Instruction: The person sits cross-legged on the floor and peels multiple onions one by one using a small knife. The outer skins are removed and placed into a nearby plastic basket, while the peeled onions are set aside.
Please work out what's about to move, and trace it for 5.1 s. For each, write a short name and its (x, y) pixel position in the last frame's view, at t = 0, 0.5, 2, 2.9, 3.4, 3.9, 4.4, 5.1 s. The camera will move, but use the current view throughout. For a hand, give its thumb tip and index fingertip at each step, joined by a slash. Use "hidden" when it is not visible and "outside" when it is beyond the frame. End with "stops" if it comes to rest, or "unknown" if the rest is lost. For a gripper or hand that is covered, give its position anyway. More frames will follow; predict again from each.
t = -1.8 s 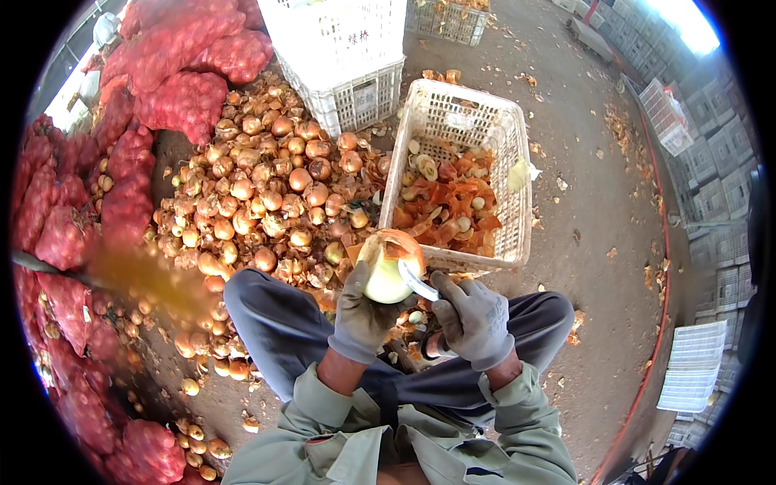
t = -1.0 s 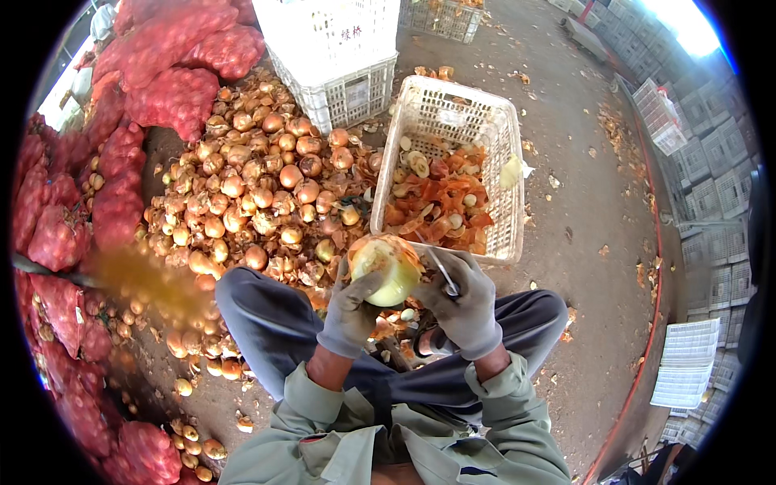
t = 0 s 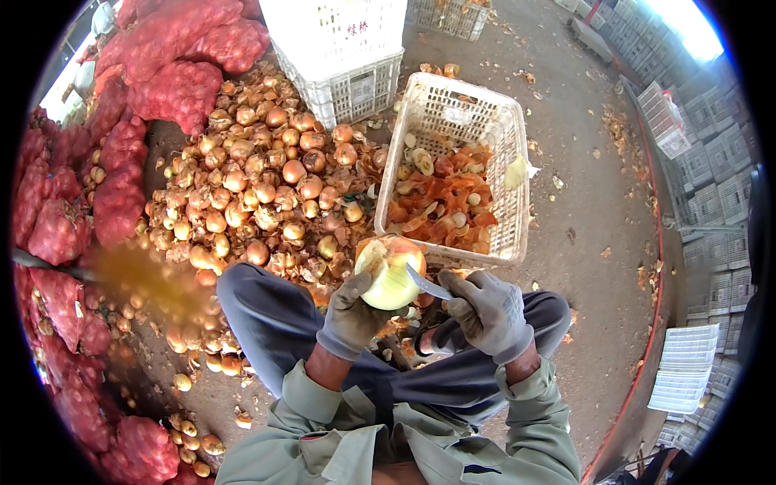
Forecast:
large peeled onion: (389, 273) (390, 271) (388, 272) (395, 236) (381, 237) (393, 240) (408, 251) (414, 258)
small curved knife: (429, 285) (433, 275) (430, 278) (439, 212) (420, 266) (434, 252) (463, 242) (455, 215)
left hand: (364, 275)/(392, 247) (381, 284)/(378, 242) (384, 281)/(376, 246) (390, 260)/(374, 208) (361, 250)/(379, 224) (378, 255)/(389, 230) (393, 268)/(402, 237) (392, 282)/(395, 238)
right hand: (450, 302)/(447, 275) (444, 286)/(440, 276) (436, 286)/(437, 286) (453, 216)/(440, 240) (437, 287)/(438, 265) (436, 264)/(436, 257) (459, 259)/(463, 238) (454, 256)/(459, 233)

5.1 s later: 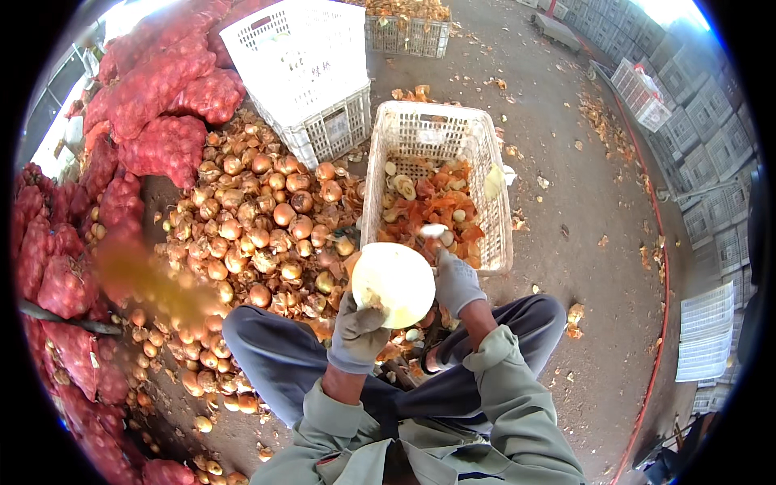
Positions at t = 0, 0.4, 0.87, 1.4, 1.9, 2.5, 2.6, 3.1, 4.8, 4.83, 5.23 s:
large peeled onion: (393, 285) (395, 289) (407, 276) (402, 281) (395, 281) (368, 273) (387, 276) (404, 275) (383, 277) (383, 277) (377, 281)
small curved knife: (434, 236) (439, 260) (457, 250) (444, 275) (432, 304) (456, 278) (466, 251) (444, 238) (429, 270) (430, 271) (418, 296)
left hand: (375, 310)/(373, 269) (397, 317)/(377, 259) (402, 312)/(381, 268) (388, 297)/(384, 263) (382, 293)/(365, 266) (332, 275)/(357, 257) (356, 278)/(368, 259) (373, 283)/(369, 269) (367, 291)/(360, 257) (365, 291)/(359, 258) (361, 291)/(353, 259)
right hand: (439, 276)/(441, 253) (427, 303)/(423, 257) (432, 285)/(427, 268) (416, 312)/(430, 266) (436, 315)/(431, 299) (442, 300)/(440, 289) (439, 291)/(434, 271) (428, 273)/(413, 257) (401, 309)/(409, 265) (403, 312)/(410, 270) (420, 308)/(421, 290)

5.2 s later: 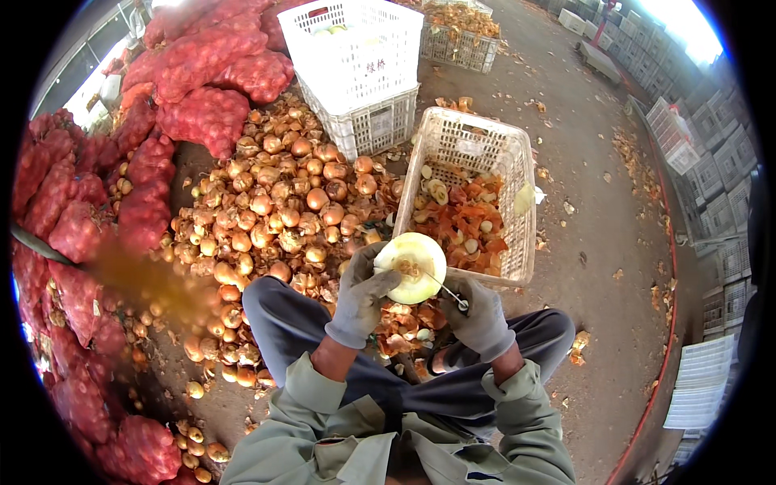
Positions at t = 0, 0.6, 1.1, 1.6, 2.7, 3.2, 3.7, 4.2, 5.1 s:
large peeled onion: (411, 267) (386, 254) (422, 281) (452, 265) (481, 251) (471, 247) (455, 249) (448, 255) (443, 277)
small curved knife: (445, 289) (458, 265) (469, 243) (495, 228) (521, 230) (513, 220) (499, 238) (487, 244) (472, 231)
peeled onion piece: hidden hidden hidden (421, 285) (358, 14) hidden hidden hidden hidden
left hand: (396, 273)/(391, 244) (355, 254)/(373, 230) (411, 283)/(405, 257) (422, 285)/(426, 243) (335, 13)/(340, 34) (441, 267)/(435, 216) (442, 255)/(438, 236) (436, 263)/(433, 240) (422, 263)/(431, 248)
right hand: (445, 300)/(448, 283) (454, 306)/(461, 295) (438, 281)/(449, 246) (471, 266)/(461, 242) (512, 250)/(504, 228) (510, 243)/(471, 237) (464, 267)/(475, 228) (454, 274)/(469, 236) (478, 248)/(449, 264)

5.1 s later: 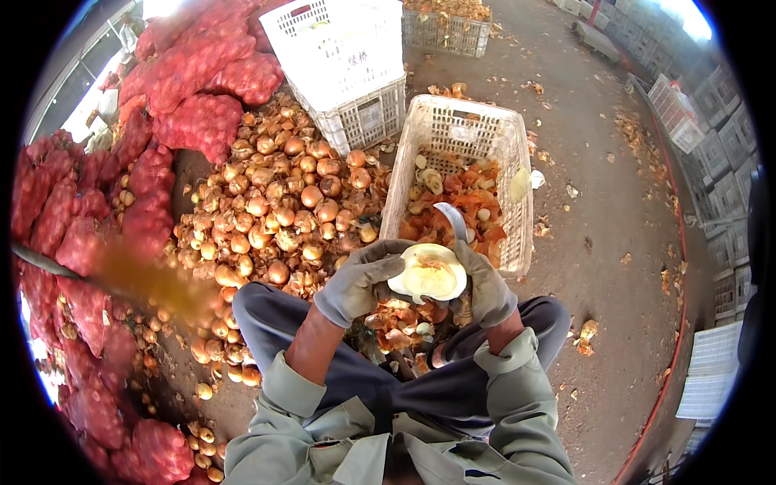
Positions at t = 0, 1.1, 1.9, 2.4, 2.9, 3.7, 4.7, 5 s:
large peeled onion: (427, 273) (377, 253) (382, 253) (388, 250) (414, 207) (394, 232) outside hidden
small curved knife: (456, 223) (413, 286) (416, 293) (415, 285) (451, 222) (434, 246) (404, 18) (400, 147)
left hand: (400, 261)/(413, 243) (337, 250)/(380, 229) (348, 248)/(390, 227) (359, 241)/(387, 223) (400, 204)/(399, 192) (369, 237)/(400, 211) (299, 290)/(313, 267) (227, 295)/(237, 281)
right hand: (463, 241)/(434, 259) (438, 303)/(431, 290) (444, 309)/(438, 295) (431, 298)/(430, 279) (458, 248)/(460, 242) (452, 277)/(441, 265) (372, 65)/(388, 46) (390, 183)/(389, 172)

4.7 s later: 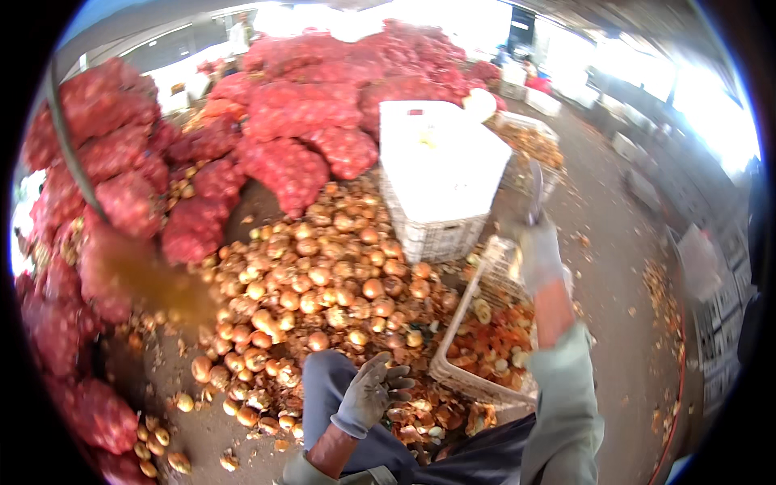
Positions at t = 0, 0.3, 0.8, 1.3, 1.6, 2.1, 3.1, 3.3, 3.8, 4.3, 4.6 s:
small curved knife: (536, 192) (493, 286) (472, 305) (460, 334) (462, 335) (464, 336) (457, 333) (459, 333) (441, 332) stops
left hand: (375, 371)/(387, 355) (299, 350)/(311, 341) (280, 420)/(287, 422) (301, 448)/(303, 452) (301, 433)/(304, 442) (307, 410)/(317, 411) (302, 422)/(293, 428) (302, 411)/(296, 414) (282, 373)/(285, 374) (323, 431)/(327, 433) (318, 411)/(323, 412)
right hand: (504, 222)/(514, 207) (478, 311)/(476, 301) (458, 330)/(457, 330) (450, 349)/(464, 349) (456, 350)/(468, 349) (458, 352)/(469, 350) (454, 355)/(466, 350) (456, 355)/(469, 350) (442, 353)/(457, 350) stops

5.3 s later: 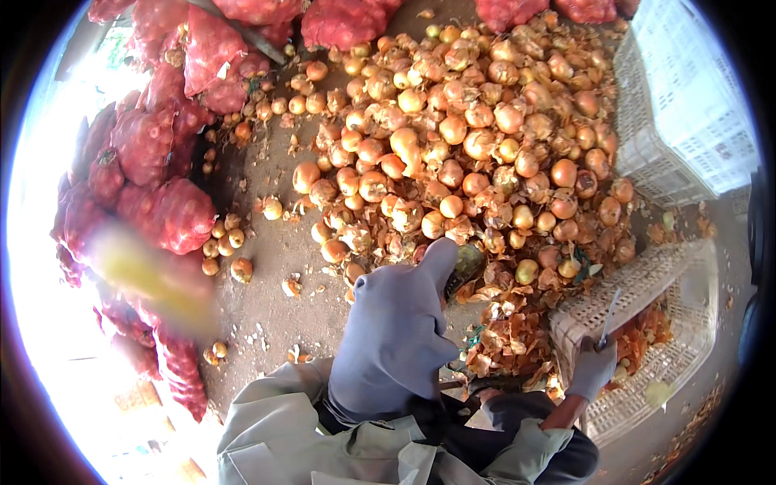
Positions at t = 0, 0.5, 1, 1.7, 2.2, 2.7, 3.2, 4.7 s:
large brown unpeeled onion: (306, 177) (306, 177) (306, 177) (308, 177) (310, 180) (310, 186) (313, 194) (298, 204)
left hand: (411, 339)/(418, 337) (370, 327)/(367, 329) (326, 183)/(317, 180) (320, 177)/(307, 176) (322, 179)/(304, 175) (331, 187)/(315, 181) (328, 192)/(313, 184) (309, 202)/(307, 195)
right hand: (588, 341)/(598, 342) (584, 343)/(593, 345) (591, 356)/(598, 359) (590, 360)/(601, 366) (576, 356)/(588, 361) (576, 354)/(589, 358) (573, 356)/(585, 360) (575, 340)/(587, 345)

